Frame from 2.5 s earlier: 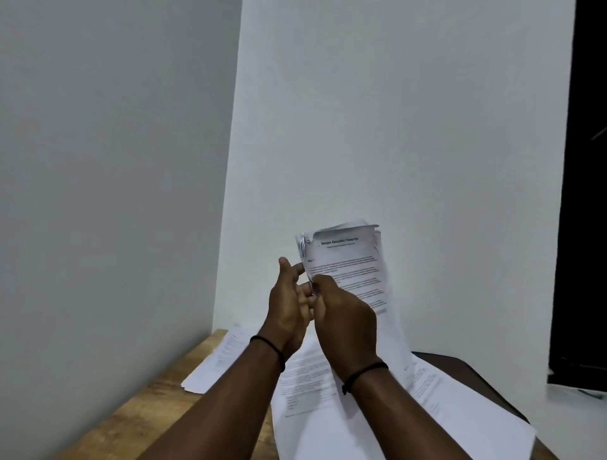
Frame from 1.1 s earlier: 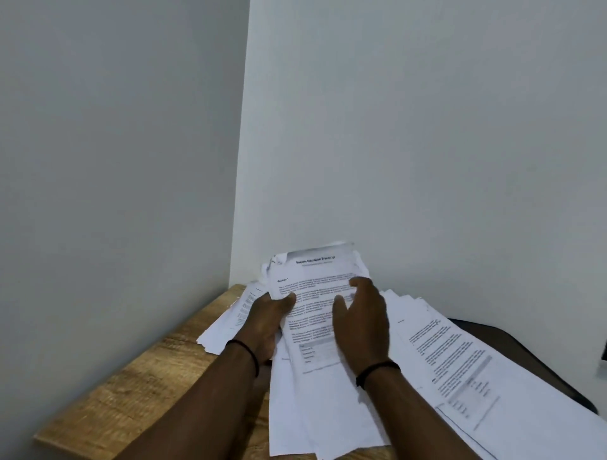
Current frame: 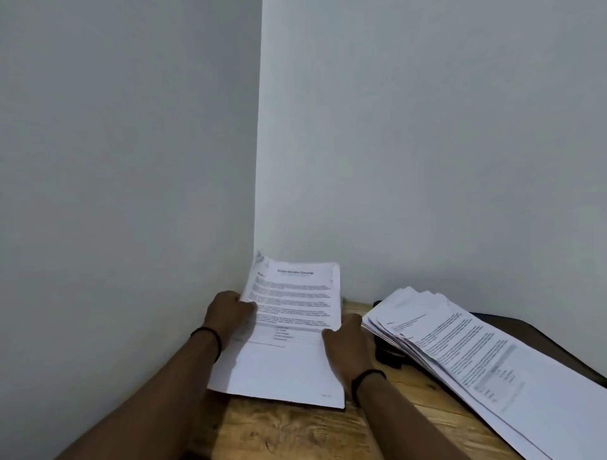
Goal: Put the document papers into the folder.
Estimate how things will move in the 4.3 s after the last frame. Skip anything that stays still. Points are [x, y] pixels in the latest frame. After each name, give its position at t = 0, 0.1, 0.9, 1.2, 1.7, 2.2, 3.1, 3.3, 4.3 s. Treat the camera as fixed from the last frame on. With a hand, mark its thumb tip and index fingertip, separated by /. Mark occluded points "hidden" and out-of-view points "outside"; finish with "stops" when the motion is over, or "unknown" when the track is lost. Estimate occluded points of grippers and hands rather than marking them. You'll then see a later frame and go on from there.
education transcript sheets: [287, 332] [284, 340] [263, 345] stops
thick stack of printed papers: [488, 370] [488, 370] [485, 370] [483, 370] [425, 326] [455, 305] [460, 309] [457, 315] [483, 361]
left hand: [252, 309]/[250, 313] [243, 315]/[240, 320] [384, 324]/[377, 337] [419, 307]/[418, 331] [411, 275]/[413, 275] [466, 249]/[448, 239] [461, 252]/[458, 249] [454, 288]/[454, 283] [412, 336]/[424, 339]
right hand: [331, 332]/[338, 325] [330, 337]/[336, 328] [418, 354]/[429, 340] [428, 337]/[422, 340] [480, 296]/[513, 281] [549, 278]/[543, 264] [550, 282]/[545, 270] [548, 325]/[540, 311] [433, 345]/[432, 345]

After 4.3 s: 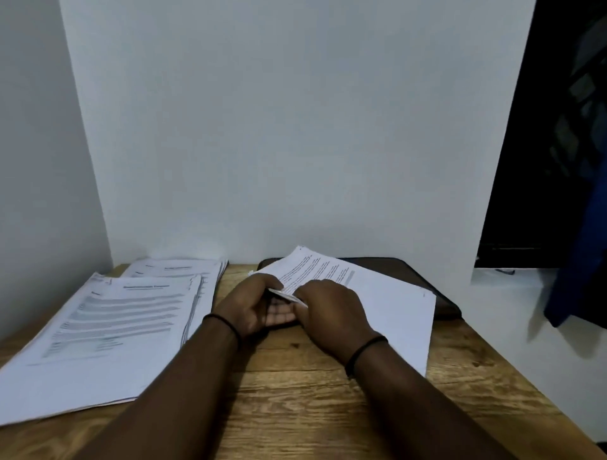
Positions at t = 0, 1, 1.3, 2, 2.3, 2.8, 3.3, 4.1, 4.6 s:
thick stack of printed papers: [362, 302] [343, 299] [348, 302] [350, 301] [353, 303] [355, 302] [360, 310] [363, 309] [365, 309]
left hand: [280, 293]/[293, 294] [265, 265]/[293, 274] [267, 272]/[291, 279] [267, 274]/[295, 284] [265, 270]/[292, 281] [264, 271]/[292, 282] [268, 278]/[289, 282] stops
right hand: [294, 301]/[297, 300] [281, 300]/[303, 313] [307, 292]/[305, 271] [285, 297]/[293, 308] [297, 287]/[292, 282] [281, 302]/[285, 307] [309, 283]/[308, 266] [304, 286]/[306, 278] [285, 300]/[288, 292]

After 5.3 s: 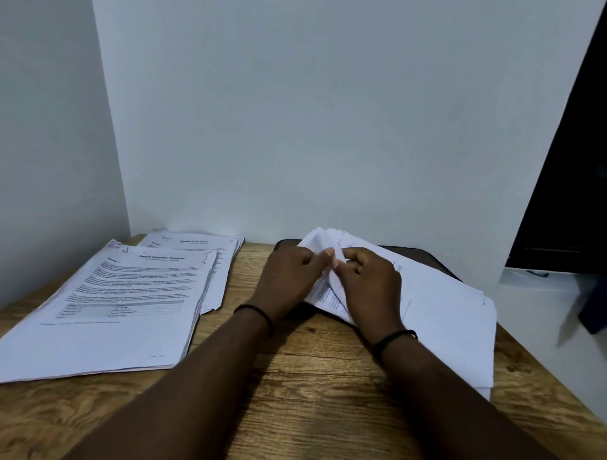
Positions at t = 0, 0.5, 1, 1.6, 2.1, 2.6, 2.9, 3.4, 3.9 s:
thick stack of printed papers: [408, 304] [411, 302] [417, 303] [423, 303] [441, 299] hidden hidden hidden hidden
internship documentation title sheets: hidden hidden hidden hidden [293, 210] [210, 174] [213, 161] [116, 119] [212, 102]
left hand: [329, 247]/[313, 280] [319, 257]/[323, 266] [324, 247]/[326, 264] [306, 263]/[314, 267] [224, 158]/[243, 147] [93, 9]/[101, 33] [120, 107]/[155, 128] outside/[48, 10] outside/[107, 0]
right hand: [335, 257]/[339, 257] [326, 270]/[328, 274] [323, 263]/[335, 279] [330, 265]/[340, 267] [315, 272]/[327, 277] [290, 146]/[311, 165] [308, 118]/[331, 159] [419, 174]/[398, 177] [469, 153]/[437, 124]

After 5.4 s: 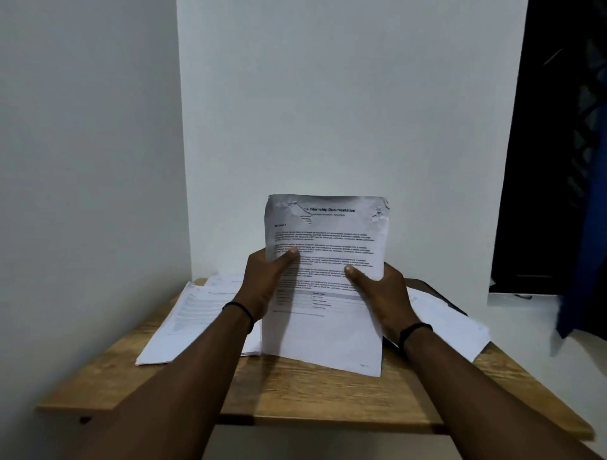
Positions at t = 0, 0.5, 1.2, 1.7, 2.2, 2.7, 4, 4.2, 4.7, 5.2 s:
thick stack of printed papers: [441, 324] [441, 324] [441, 324] [370, 285] [387, 283] [374, 287] [379, 291] [384, 293] [389, 294] [397, 289]
internship documentation title sheets: [324, 283] [255, 281] [216, 333] [226, 331] stops
left hand: [296, 249]/[296, 247] [227, 250]/[225, 256] [184, 300]/[174, 299] [300, 293]/[298, 303] [305, 284]/[303, 287] [307, 301]/[306, 307] [317, 285]/[311, 275] [323, 269]/[324, 290] [324, 289]/[325, 288] [314, 262]/[314, 268]
right hand: [345, 267]/[348, 259] [291, 260]/[294, 262] [261, 310]/[270, 305] [334, 289]/[336, 290] [347, 293]/[346, 301] [344, 302]/[338, 304] [343, 288]/[350, 292] [342, 286]/[355, 298] [339, 293]/[341, 290] [358, 296]/[348, 298]

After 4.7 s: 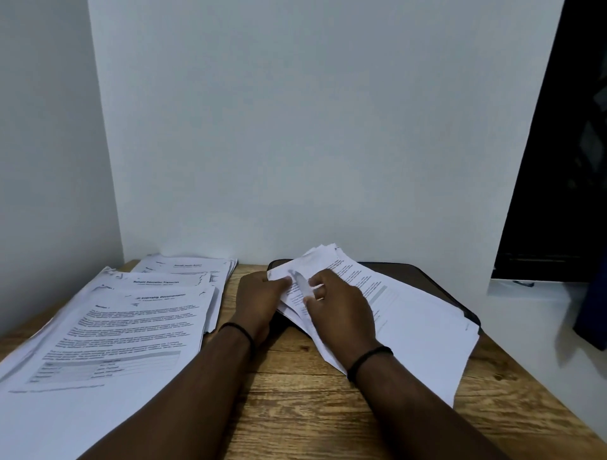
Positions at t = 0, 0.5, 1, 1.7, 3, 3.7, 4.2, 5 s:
thick stack of printed papers: [387, 315] [385, 301] [389, 307] [406, 303] stops
internship documentation title sheets: [100, 365] [100, 365] [100, 365] [100, 365] [100, 365] [100, 365] [100, 365] [113, 358]
thin bundle of printed section pages: hidden [291, 265] [272, 230] [184, 175] [237, 186] [228, 235] [295, 199] [254, 260]
left hand: [289, 281]/[291, 280] [273, 244]/[274, 252] [212, 162]/[215, 176] outside/[49, 53] [34, 21]/[71, 61] [159, 115]/[149, 162] [199, 100]/[200, 120] [88, 295]/[64, 302]
right hand: [308, 289]/[311, 284] [335, 293]/[321, 295] [333, 327]/[322, 320] [253, 127]/[295, 127] [405, 124]/[390, 137] [332, 85]/[305, 130] [360, 157]/[369, 148] [299, 246]/[294, 241]

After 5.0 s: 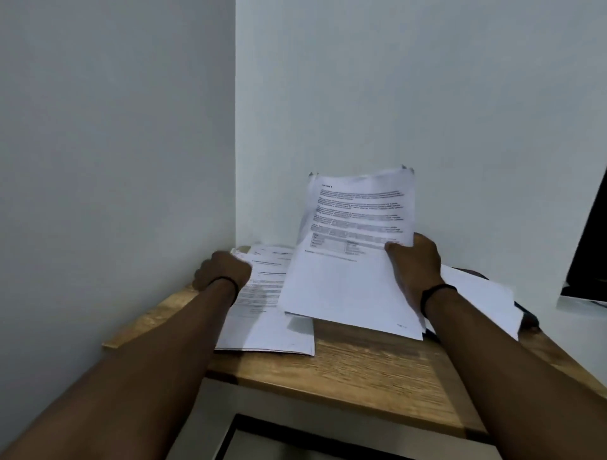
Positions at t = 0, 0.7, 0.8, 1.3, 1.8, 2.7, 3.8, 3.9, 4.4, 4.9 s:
internship documentation title sheets: [266, 304] [242, 303] [242, 293] [260, 200] [328, 226] [391, 220] [380, 259] [373, 258] [334, 260] [262, 307]
thin bundle of printed section pages: [356, 251] [317, 296] [316, 290] [368, 230] [377, 246] [376, 219] [378, 256] [371, 257] [334, 258] [263, 309]
left hand: [247, 264]/[229, 268] [236, 291]/[214, 283] [238, 280]/[217, 277] [228, 183]/[221, 193] [294, 200]/[280, 202] [330, 177]/[334, 181] [350, 242]/[342, 227] [346, 244]/[338, 231] [303, 240]/[303, 240] [225, 290]/[220, 290]
right hand: [390, 244]/[386, 240] [357, 282]/[352, 280] [360, 276]/[354, 276] [410, 234]/[415, 218] [390, 217]/[381, 215] [443, 210]/[432, 223] [406, 250]/[422, 244] [401, 252]/[408, 249] [387, 255]/[386, 255] [311, 292]/[314, 295]

